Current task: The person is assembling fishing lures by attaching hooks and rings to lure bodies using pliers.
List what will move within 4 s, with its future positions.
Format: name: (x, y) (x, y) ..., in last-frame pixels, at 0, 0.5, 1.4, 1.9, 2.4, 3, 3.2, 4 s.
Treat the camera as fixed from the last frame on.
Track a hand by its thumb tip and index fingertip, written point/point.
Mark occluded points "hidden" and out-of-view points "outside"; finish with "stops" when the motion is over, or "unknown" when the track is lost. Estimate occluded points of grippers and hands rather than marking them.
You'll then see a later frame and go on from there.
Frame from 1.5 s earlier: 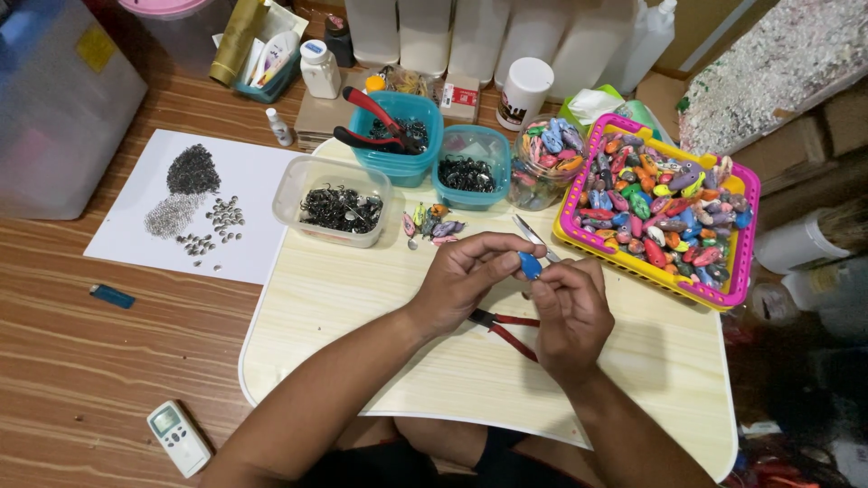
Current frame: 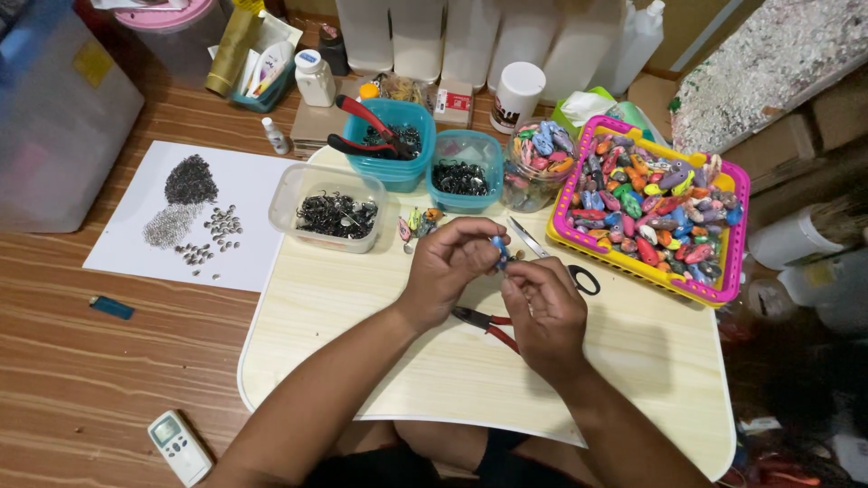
blue fishing lure: (499, 248) (504, 259) (490, 230) (491, 233) (512, 254) (515, 259) (516, 261) (519, 268)
left hand: (496, 253)/(499, 232) (512, 274)/(499, 244) (482, 233)/(488, 208) (475, 229)/(492, 210) (500, 248)/(516, 230) (503, 253)/(519, 236) (503, 255)/(521, 239) (506, 263)/(522, 249)
right hand: (508, 279)/(507, 264) (504, 285)/(505, 276) (523, 270)/(522, 251) (528, 272)/(528, 258) (529, 276)/(528, 264) (530, 280)/(529, 271) (530, 278)/(529, 269) (531, 282)/(534, 277)

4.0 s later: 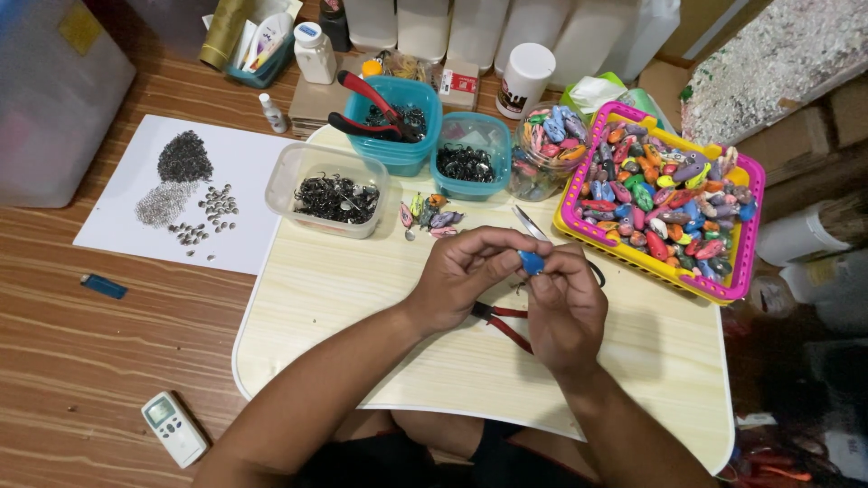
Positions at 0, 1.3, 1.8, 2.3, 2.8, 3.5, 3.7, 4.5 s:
blue fishing lure: (532, 262) (510, 252) (510, 255) (503, 242) (525, 235) (515, 236) (487, 227) (510, 215)
left hand: (520, 255)/(537, 242) (512, 262)/(508, 233) (519, 280)/(505, 234) (519, 272)/(497, 220) (529, 259)/(505, 207) (521, 247)/(508, 208) (519, 239)/(494, 211) (506, 228)/(509, 194)
right hand: (543, 276)/(545, 270) (510, 276)/(516, 269) (502, 278)/(509, 270) (502, 276)/(511, 265) (523, 266)/(527, 257) (521, 264)/(526, 260) (506, 262)/(510, 254) (517, 253)/(517, 252)

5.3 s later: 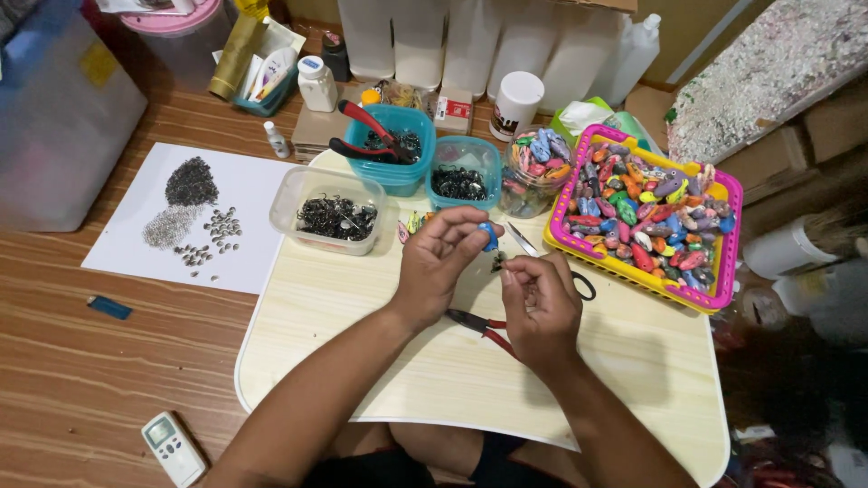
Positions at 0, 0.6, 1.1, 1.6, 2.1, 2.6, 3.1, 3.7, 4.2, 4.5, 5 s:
blue fishing lure: (488, 237) (490, 241) (500, 255) (512, 273) (512, 276) (512, 276) (514, 280) (511, 282) stops
left hand: (483, 234)/(486, 213) (472, 237)/(489, 218) (486, 251)/(502, 234) (500, 267)/(514, 255) (502, 270)/(517, 257) (501, 269)/(514, 255) (503, 275)/(515, 262) (505, 279)/(515, 265) (505, 283)/(513, 269) (503, 286)/(509, 278) (503, 285)/(508, 274)
right hand: (508, 270)/(507, 265) (518, 276)/(517, 265) (516, 282)/(517, 269) (520, 287)/(522, 279) (523, 292)/(526, 287) (523, 289)/(527, 286) (520, 291)/(525, 288) (520, 293)/(524, 291) (519, 296)/(523, 292) (518, 298)/(522, 292) (514, 295)/(511, 286)

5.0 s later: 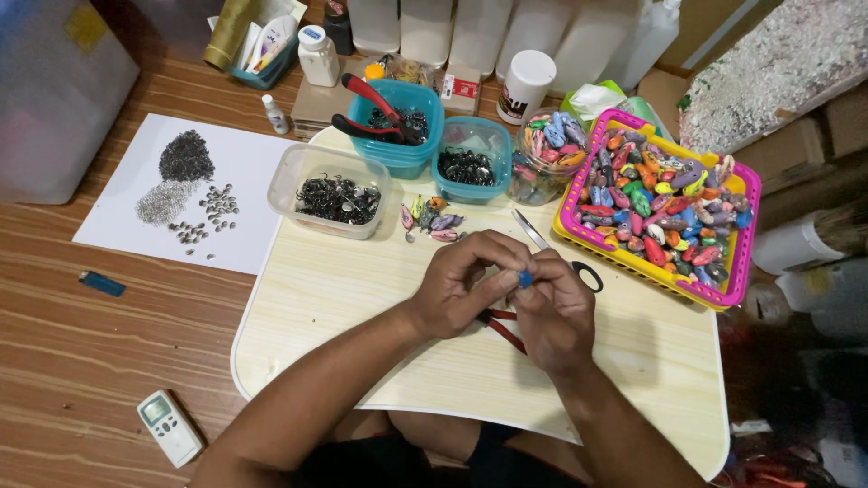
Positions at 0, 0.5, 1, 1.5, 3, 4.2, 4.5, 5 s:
blue fishing lure: (525, 278) (506, 248) (501, 244) (501, 243) (514, 261) (514, 246) (515, 245) (511, 258)
left hand: (516, 276)/(522, 264) (516, 260)/(502, 230) (519, 258)/(496, 226) (518, 259)/(491, 221) (526, 266)/(519, 256) (529, 255)/(502, 229) (527, 254)/(504, 229) (521, 256)/(530, 244)
right hand: (524, 285)/(522, 276) (499, 277)/(504, 266) (497, 271)/(500, 268) (499, 269)/(502, 266) (584, 245)/(586, 237) (569, 246)/(569, 222) (560, 252)/(566, 228) (535, 259)/(533, 241)

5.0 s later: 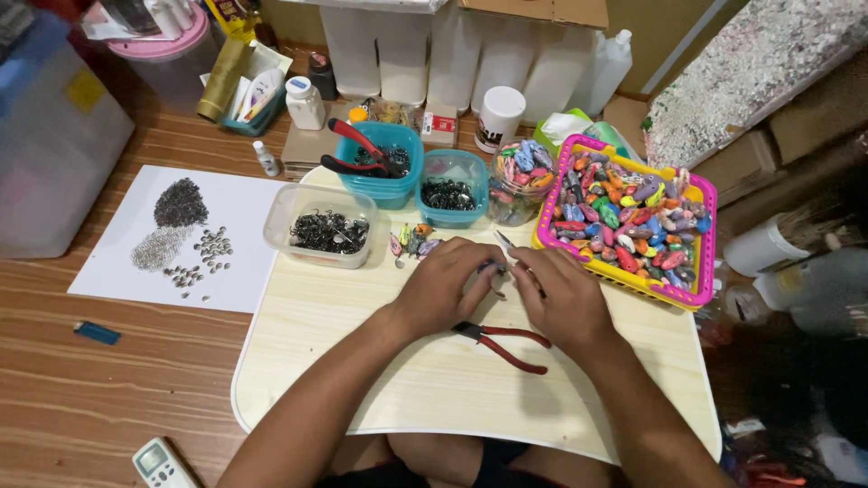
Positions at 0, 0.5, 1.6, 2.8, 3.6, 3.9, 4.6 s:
blue fishing lure: (487, 268) (485, 270) (489, 285) (515, 270) (518, 271) (517, 271) (520, 263)
left hand: (496, 266)/(503, 255) (495, 275)/(494, 266) (499, 293)/(501, 282) (498, 274)/(501, 258) (503, 272)/(505, 271) (499, 269)/(501, 269) (503, 265)/(504, 258)
right hand: (510, 268)/(507, 252) (517, 268)/(515, 264) (528, 292)/(530, 299) (532, 275)/(529, 263) (527, 274)/(522, 268) (530, 274)/(524, 269) (546, 271)/(542, 265)

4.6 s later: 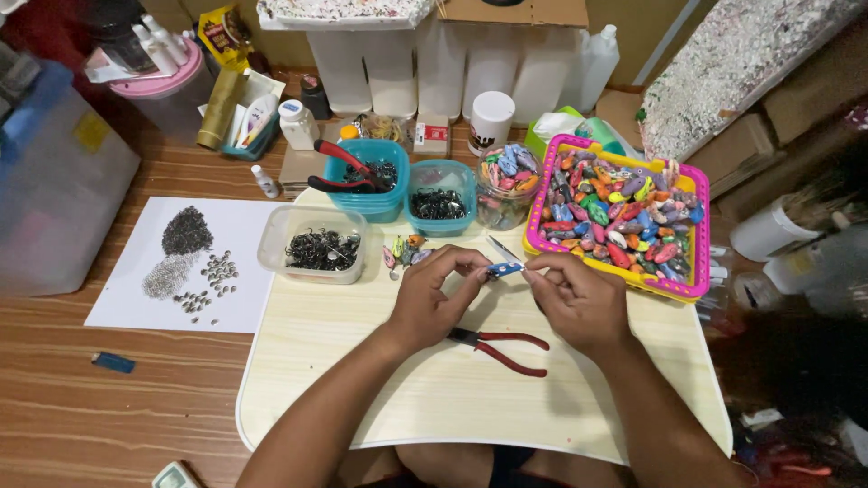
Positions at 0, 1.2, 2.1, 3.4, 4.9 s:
blue fishing lure: (503, 268) (505, 279) (501, 274) (498, 286) (484, 280)
left hand: (486, 272)/(486, 265) (500, 282)/(504, 266) (494, 278)/(497, 276) (500, 291)/(498, 286) (488, 285)/(475, 253)
right hand: (531, 275)/(526, 269) (518, 277)/(515, 270) (514, 269)/(508, 267) (516, 274)/(512, 270) (510, 286)/(494, 278)

